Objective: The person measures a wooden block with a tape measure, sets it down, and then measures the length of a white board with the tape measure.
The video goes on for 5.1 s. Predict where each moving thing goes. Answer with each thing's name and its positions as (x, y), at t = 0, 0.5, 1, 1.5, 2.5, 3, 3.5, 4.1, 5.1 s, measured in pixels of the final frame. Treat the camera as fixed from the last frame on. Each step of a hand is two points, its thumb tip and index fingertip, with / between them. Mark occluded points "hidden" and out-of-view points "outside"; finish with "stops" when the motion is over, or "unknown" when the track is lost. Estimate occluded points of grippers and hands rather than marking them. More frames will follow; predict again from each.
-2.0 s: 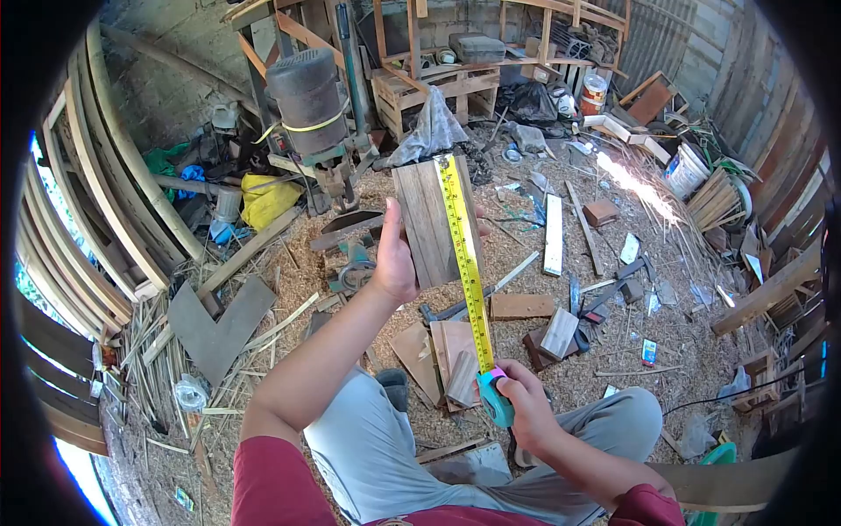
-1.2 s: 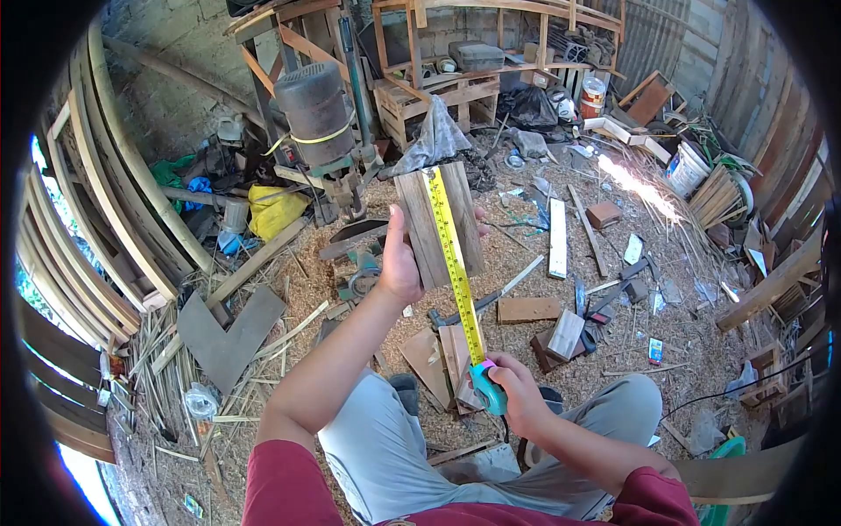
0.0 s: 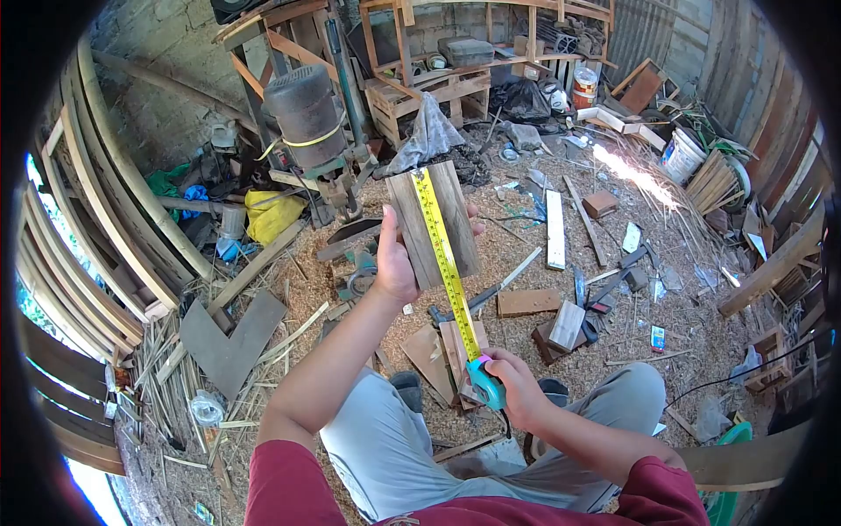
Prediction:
teal and pink tape measure: (486, 383) (486, 383) (486, 383) (488, 384) (490, 387) (533, 390) (559, 422) (564, 420) (622, 378)
grey-brown wooden block: (432, 225) (432, 227) (435, 226) (439, 230) (446, 235) (436, 274) (474, 375) (478, 375) (502, 367)
left hand: (380, 201)/(453, 192) (381, 202)/(453, 194) (384, 202)/(455, 195) (392, 202)/(459, 198) (406, 205)/(468, 203) (426, 248)/(447, 258) (482, 372)/(473, 367) (480, 374)/(468, 355) (567, 348)/(555, 314)
right hand: (488, 363)/(473, 362) (486, 364)/(472, 363) (486, 365)/(472, 362) (489, 365)/(475, 363) (491, 369)/(478, 366) (539, 367)/(524, 373) (564, 401)/(554, 408) (571, 400)/(559, 407) (636, 361)/(618, 357)

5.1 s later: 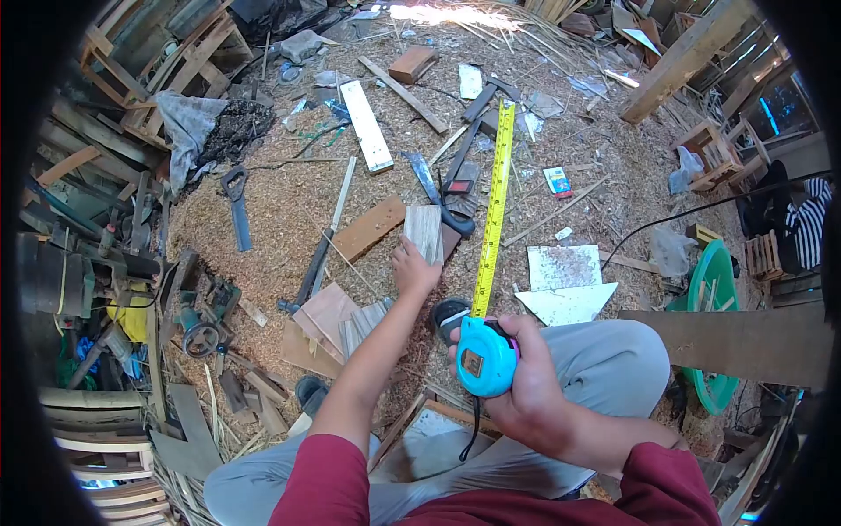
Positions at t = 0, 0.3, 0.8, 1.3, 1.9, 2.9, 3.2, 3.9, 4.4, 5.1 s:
teal and pink tape measure: (486, 358) (465, 388) (343, 483) (316, 479) (312, 478) (327, 470) (330, 469) (382, 425) (431, 427) (448, 413)
grey-brown wooden block: (423, 234) (387, 253) (157, 355) (142, 346) (146, 344) (159, 347) (162, 346) (257, 345) (350, 329) (390, 324)
left hand: (437, 264)/(398, 233) (376, 275)/(378, 252) (139, 397)/(175, 345) (124, 374)/(136, 342) (113, 383)/(139, 342) (122, 386)/(144, 347) (123, 386)/(146, 348) (225, 354)/(241, 344) (337, 332)/(338, 338) (370, 342)/(359, 335)
right hand: (502, 317)/(466, 324) (476, 345)/(440, 360) (321, 461)/(308, 461) (294, 461)/(287, 454) (293, 461)/(287, 459) (310, 457)/(301, 448) (312, 456)/(304, 446) (367, 397)/(359, 408) (420, 403)/(412, 415) (443, 385)/(435, 397)

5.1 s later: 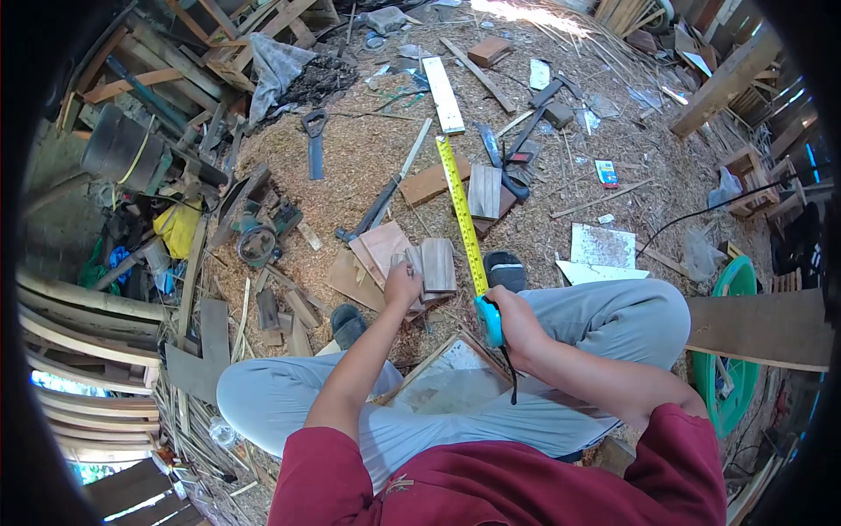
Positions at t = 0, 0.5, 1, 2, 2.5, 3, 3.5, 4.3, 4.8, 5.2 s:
teal and pink tape measure: (489, 322) (511, 300) (513, 275) (395, 334) (379, 356) (387, 315) stops
grey-brown striped wooden block: (485, 191) (485, 191) (485, 188) (232, 162) (249, 149) (268, 116) (259, 125) (249, 134) stops
left hand: (419, 274)/(410, 267) (465, 224)/(460, 223) (498, 210)/(468, 187) (213, 185)/(257, 159) (195, 175)/(256, 135) (207, 147)/(274, 101) (194, 158)/(262, 106) (193, 161)/(260, 116) (202, 164)/(264, 124) (204, 163)/(265, 123)
right hand: (490, 292)/(480, 305) (519, 273)/(503, 285) (524, 249)/(500, 256) (384, 290)/(360, 308) (362, 321)/(352, 339) (376, 282)/(363, 285) (371, 283)/(358, 281) stops

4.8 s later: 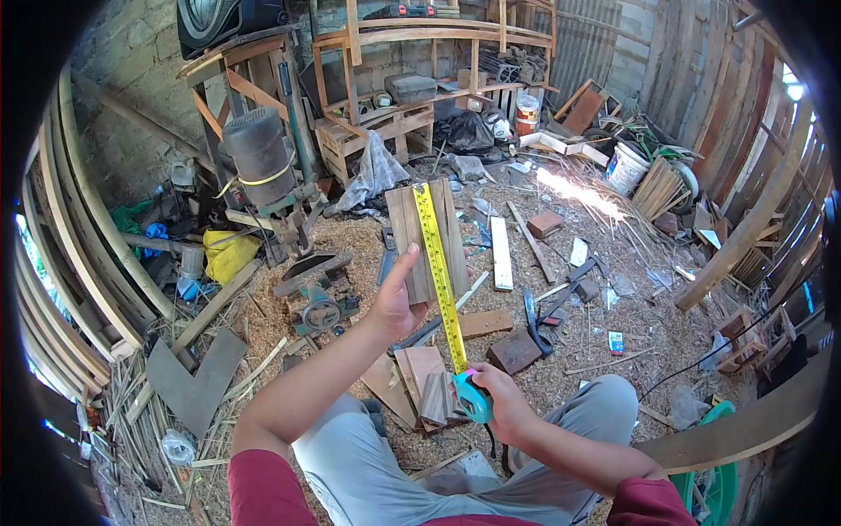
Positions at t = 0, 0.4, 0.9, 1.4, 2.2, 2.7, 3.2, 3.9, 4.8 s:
teal and pink tape measure: (473, 397) (473, 397) (472, 397) (472, 398) (473, 398) (472, 398) (472, 400) (475, 399) (515, 380)
grey-brown striped wooden block: (427, 241) (427, 242) (426, 242) (426, 244) (427, 246) (428, 247) (429, 251) (436, 255) (462, 281)
left hand: (411, 242)/(450, 240) (410, 242)/(449, 239) (410, 242)/(450, 240) (408, 244)/(447, 242) (409, 244)/(450, 243) (410, 246)/(449, 241) (412, 249)/(448, 248) (413, 254)/(444, 256) (447, 309)/(455, 274)
right hand: (475, 375)/(459, 372) (475, 374)/(459, 373) (473, 377)/(459, 373) (473, 377)/(459, 373) (473, 377)/(460, 374) (474, 379)/(460, 375) (472, 378)/(458, 376) (477, 377)/(462, 375) (524, 356)/(506, 356)

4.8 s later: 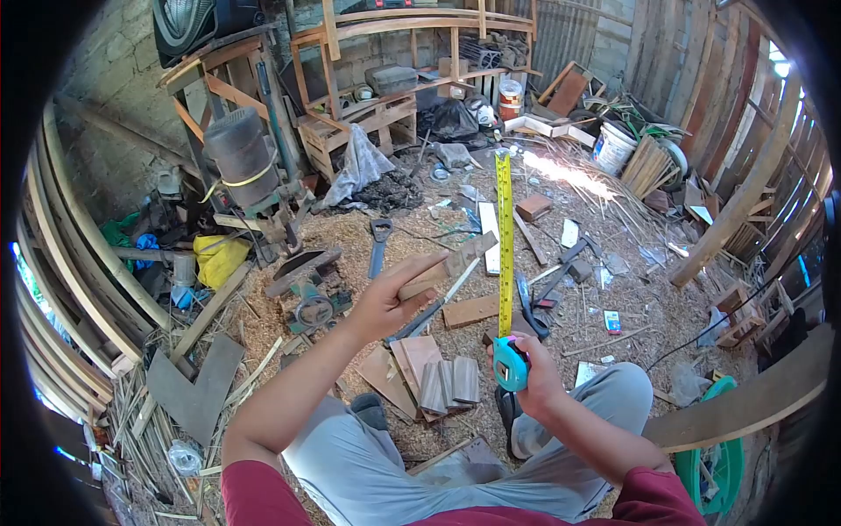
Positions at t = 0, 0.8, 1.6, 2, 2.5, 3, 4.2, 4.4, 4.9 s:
teal and pink tape measure: (510, 364) (510, 367) (509, 373) (506, 376) (504, 379) (503, 389) stops
grey-brown striped wooden block: (448, 266) (445, 278) (426, 296) (422, 328) (418, 329) (405, 328) (399, 321) stops
left hand: (435, 295)/(441, 259) (410, 292)/(448, 269) (414, 318)/(408, 297) (420, 324)/(420, 304) (410, 300)/(414, 299) (388, 283)/(402, 293) (373, 271)/(390, 290) (371, 270)/(388, 288) (365, 268)/(386, 287)
right hand: (518, 339)/(500, 340) (518, 343)/(499, 344) (515, 350)/(497, 355) (512, 351)/(495, 356) (507, 350)/(491, 358) (503, 363)/(490, 371) stops

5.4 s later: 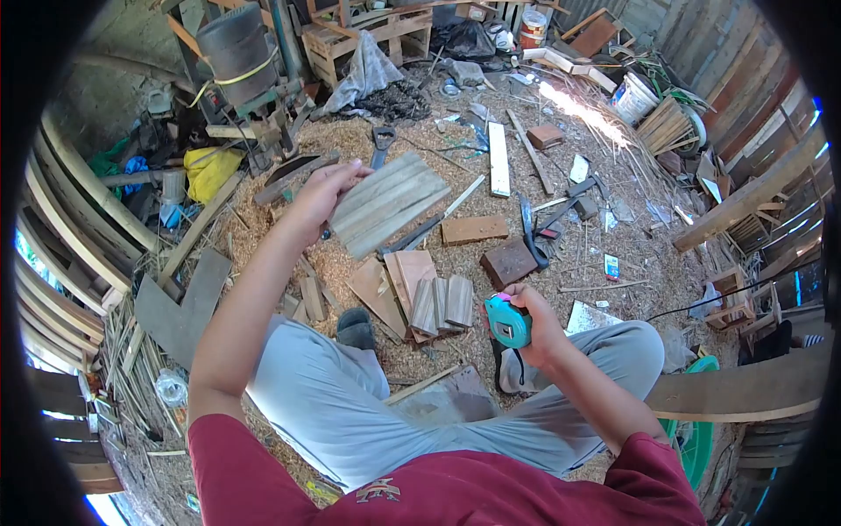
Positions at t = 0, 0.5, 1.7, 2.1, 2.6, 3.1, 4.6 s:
teal and pink tape measure: (507, 321) (513, 316) (512, 260) (524, 247) (519, 259) (511, 258) (511, 258)
grey-brown wooden block: (442, 304) (442, 304) (442, 304) (442, 304) (442, 304) (442, 304) (468, 306)
grey-brown striped wooden block: (388, 204) (376, 172) (349, 262) (382, 294) (479, 231) (471, 234) (471, 234)
grey-brown wooden block: (423, 306) (423, 306) (423, 306) (423, 306) (423, 306) (423, 306) (458, 307)
left hand: (357, 160)/(375, 175) (354, 167)/(357, 166) (334, 267)/(337, 252) (370, 294)/(373, 285) (475, 233)/(471, 225) (453, 252)/(447, 243) (454, 299)/(453, 295)
right hand: (514, 297)/(506, 294) (510, 293)/(497, 296) (502, 225)/(486, 248) (516, 223)/(510, 228) (514, 256)/(526, 238) (495, 262)/(499, 250) (468, 298)/(462, 289)

